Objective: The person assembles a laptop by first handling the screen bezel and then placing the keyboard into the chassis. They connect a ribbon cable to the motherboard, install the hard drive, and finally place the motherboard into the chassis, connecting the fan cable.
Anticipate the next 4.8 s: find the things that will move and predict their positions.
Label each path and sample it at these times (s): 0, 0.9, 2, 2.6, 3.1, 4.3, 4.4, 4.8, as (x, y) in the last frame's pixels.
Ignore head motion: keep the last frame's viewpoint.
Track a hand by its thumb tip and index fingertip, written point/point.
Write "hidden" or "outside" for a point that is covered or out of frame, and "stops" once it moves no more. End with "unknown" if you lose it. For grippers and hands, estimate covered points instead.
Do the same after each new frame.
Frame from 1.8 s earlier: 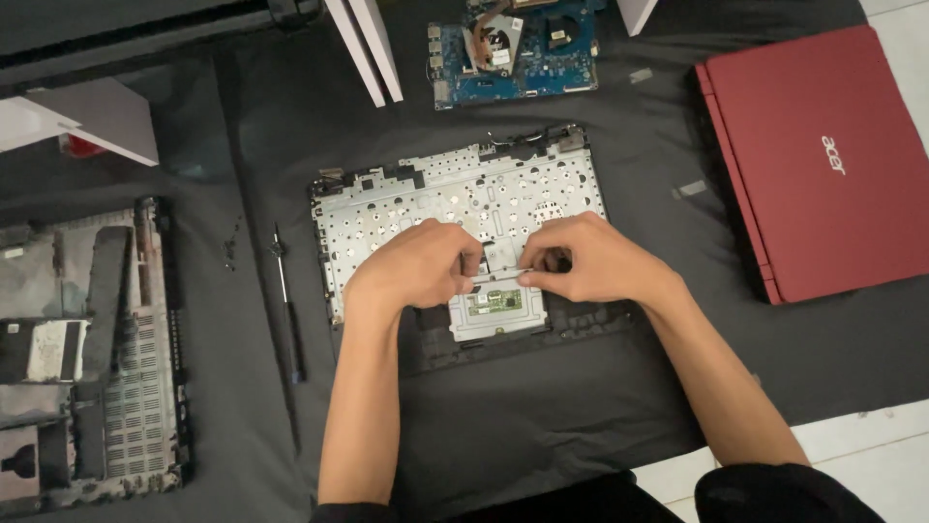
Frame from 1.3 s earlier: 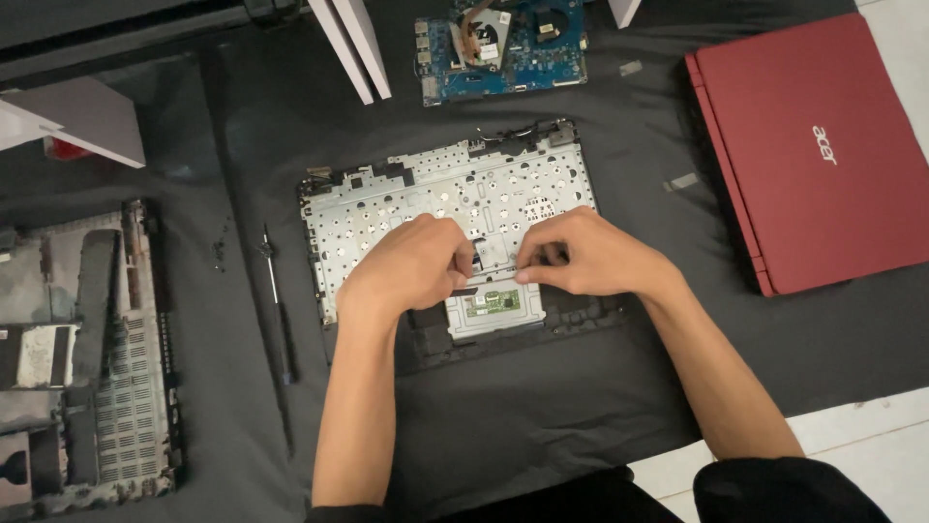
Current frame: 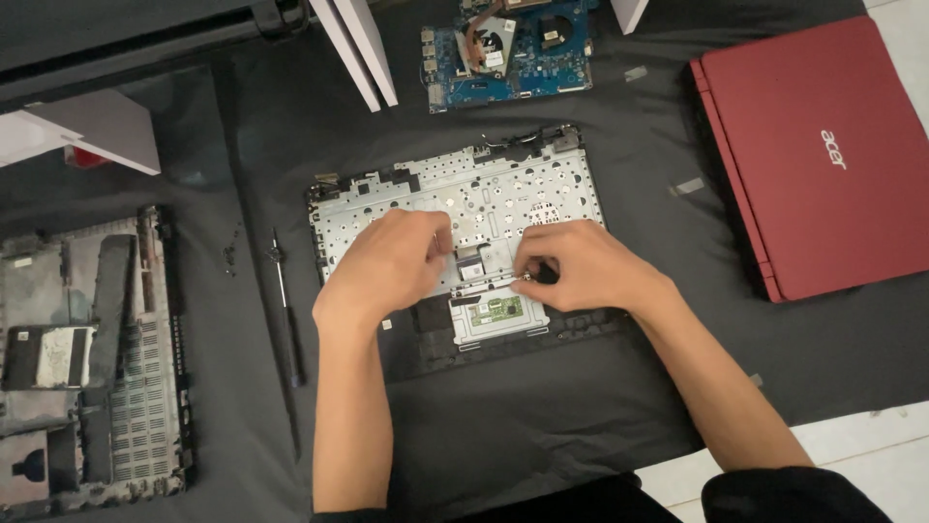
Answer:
blue-capped precision screwdriver: (286, 309) (286, 309) (286, 316) (232, 279) (454, 269) (472, 264) stops
left hand: (438, 263)/(440, 253) (404, 239)/(400, 232) (279, 295)/(273, 300) (231, 263)/(224, 258) (458, 268)/(452, 266) (469, 263)/(465, 262) (470, 263)/(466, 262) (473, 266)/(454, 264)
right hand: (520, 290)/(525, 277) (515, 287)/(534, 280) (513, 292)/(537, 287) (511, 266)/(513, 260) (522, 272)/(505, 249) (519, 267)/(510, 247) (519, 267)/(512, 248) (524, 260)/(513, 232)

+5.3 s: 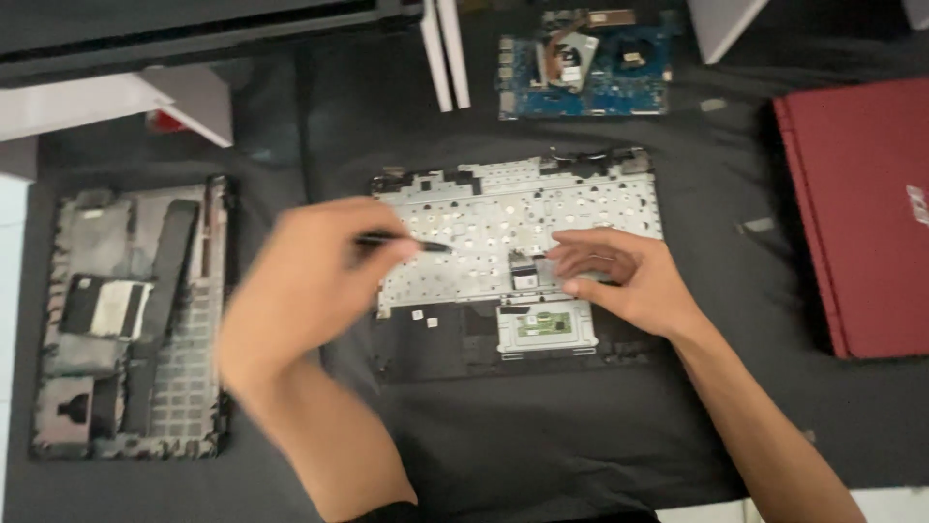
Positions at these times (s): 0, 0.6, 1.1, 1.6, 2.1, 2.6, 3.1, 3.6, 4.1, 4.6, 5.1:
blue-capped precision screwdriver: (399, 243) (151, 229) (161, 239) (160, 231) (146, 231) (146, 238) (134, 237) (131, 241) (122, 240) (99, 233) (358, 245)
left hand: (411, 251)/(404, 238) (117, 210)/(133, 229) (131, 228)/(145, 235) (131, 225)/(149, 228) (119, 222)/(146, 227) (113, 232)/(142, 234) (103, 229)/(137, 231) (97, 230)/(133, 235) (85, 230)/(121, 235) (48, 227)/(85, 224) (326, 232)/(335, 219)
right hand: (567, 288)/(556, 240) (543, 307)/(531, 276) (544, 311)/(533, 277) (497, 286)/(491, 263) (411, 282)/(409, 264) (293, 234)/(294, 214) (292, 225)/(293, 219) (275, 228)/(278, 222) (275, 231)/(279, 227) (358, 212)/(354, 202) (525, 291)/(519, 280)

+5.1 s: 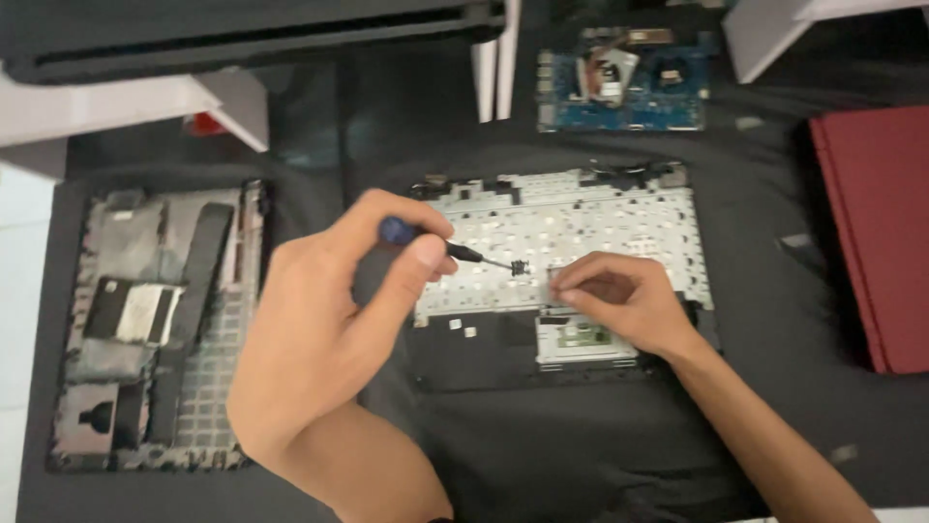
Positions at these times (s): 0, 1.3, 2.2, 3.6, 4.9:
blue-capped precision screwdriver: (453, 250) (540, 281) (554, 298) hidden hidden
left hand: (426, 237)/(428, 224) (542, 272)/(526, 260) (572, 312)/(560, 304) (558, 334)/(549, 330) (539, 336)/(531, 334)
right hand: (569, 298)/(563, 288) (579, 330)/(562, 278) (577, 322)/(585, 312) (579, 321)/(582, 303) (574, 324)/(584, 312)

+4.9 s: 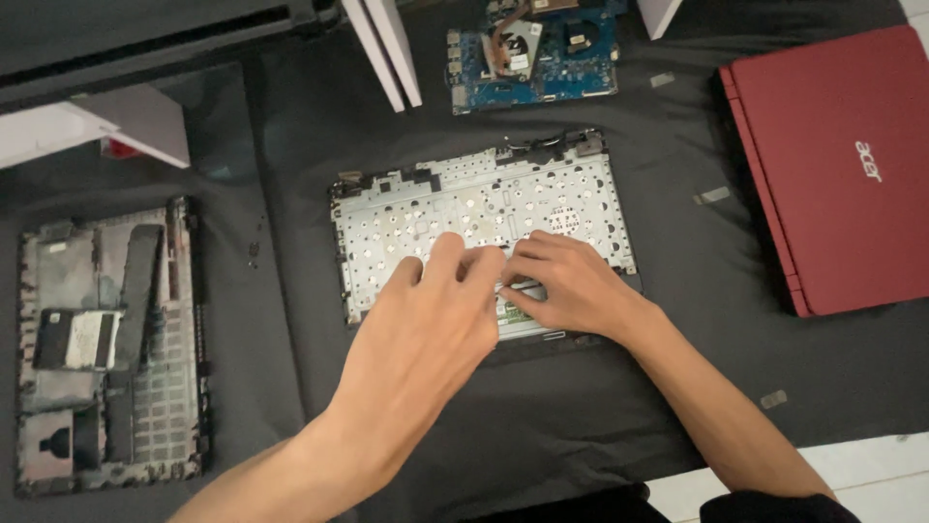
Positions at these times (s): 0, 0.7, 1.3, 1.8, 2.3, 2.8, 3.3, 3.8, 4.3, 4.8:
laptop keyboard chassis with metal backplate: (483, 254) (483, 254) (483, 254) (485, 250) (487, 247) (484, 239) stops
left hand: (446, 310)/(438, 309) (299, 401)/(298, 424) (398, 255)/(378, 242) (341, 242)/(326, 233) (340, 242)/(329, 239) (340, 235)/(326, 221) (337, 234)/(322, 211) stops
right hand: (506, 294)/(515, 281) (508, 297)/(512, 288) (554, 221)/(563, 214) (605, 172)/(618, 135) (613, 171)/(618, 134) (604, 175)/(611, 139) (603, 174)/(609, 139) (607, 171)/(614, 136) (606, 176)/(612, 136) (602, 182)/(609, 144)

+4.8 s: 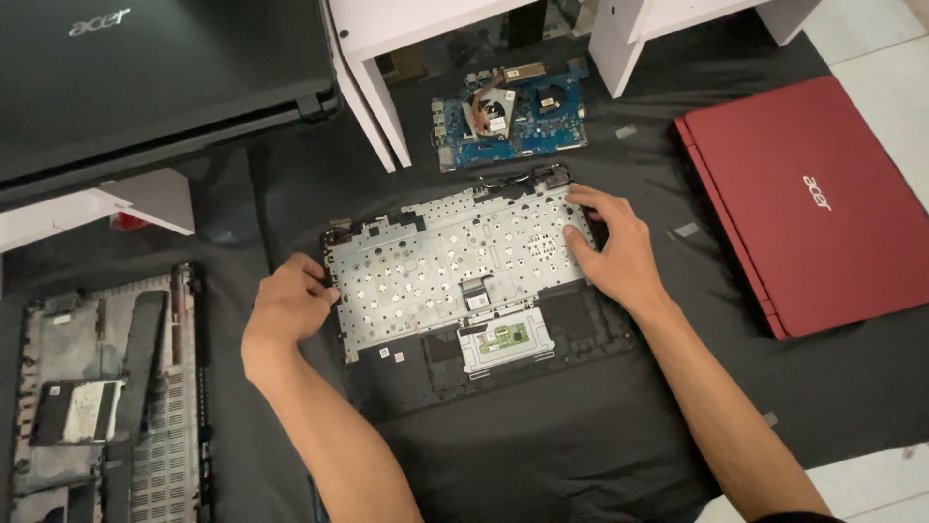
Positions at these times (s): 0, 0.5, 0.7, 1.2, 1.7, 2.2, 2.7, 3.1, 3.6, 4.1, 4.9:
left hand: (332, 295)/(318, 275) (334, 297)/(319, 279) (337, 291)/(319, 273) (410, 222)/(401, 216) (393, 223)/(385, 220) (382, 222)/(378, 218) (371, 221)/(367, 215) (367, 222)/(364, 218) (364, 225)/(360, 222) (359, 226)/(352, 223) (352, 230)/(345, 224)
right hand: (567, 231)/(568, 198) (570, 228)/(571, 199) (571, 229)/(570, 201) (574, 242)/(576, 201) (529, 163)/(591, 79) (539, 152)/(599, 77) (531, 132)/(611, 81) (536, 134)/(599, 86) (534, 131)/(594, 61) (542, 131)/(603, 59) (566, 126)/(596, 83)

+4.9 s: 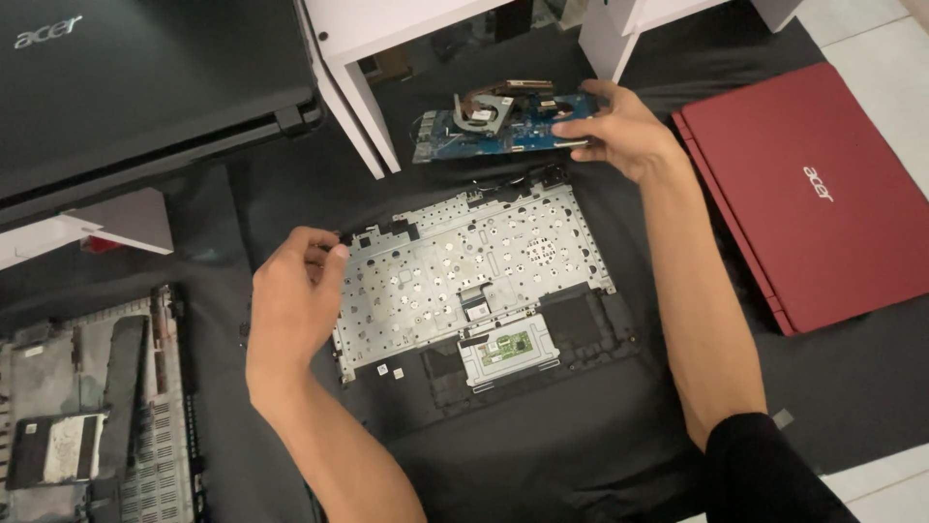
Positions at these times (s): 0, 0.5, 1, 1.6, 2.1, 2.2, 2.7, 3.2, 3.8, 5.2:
blue motherboard with fan and heatsink: (508, 126) (528, 139) (543, 149) (547, 173) (543, 161) (542, 159) (538, 144) (522, 137) (501, 164) (487, 186)
left hand: (341, 248)/(333, 241) (337, 251)/(332, 244) (342, 251)/(334, 241) (468, 237)/(465, 193) (457, 197)/(455, 187) (454, 197)/(454, 187) (443, 189)/(431, 172) (413, 181)/(408, 174) (407, 200)/(399, 177) (393, 207)/(395, 195)
right hand: (559, 130)/(587, 85) (600, 113)/(600, 82) (617, 111)/(599, 79) (614, 143)/(594, 123) (623, 85)/(598, 136) (624, 83)/(599, 134) (652, 47)/(606, 106) (627, 63)/(594, 96) (588, 153)/(570, 147) (520, 175)/(519, 143)

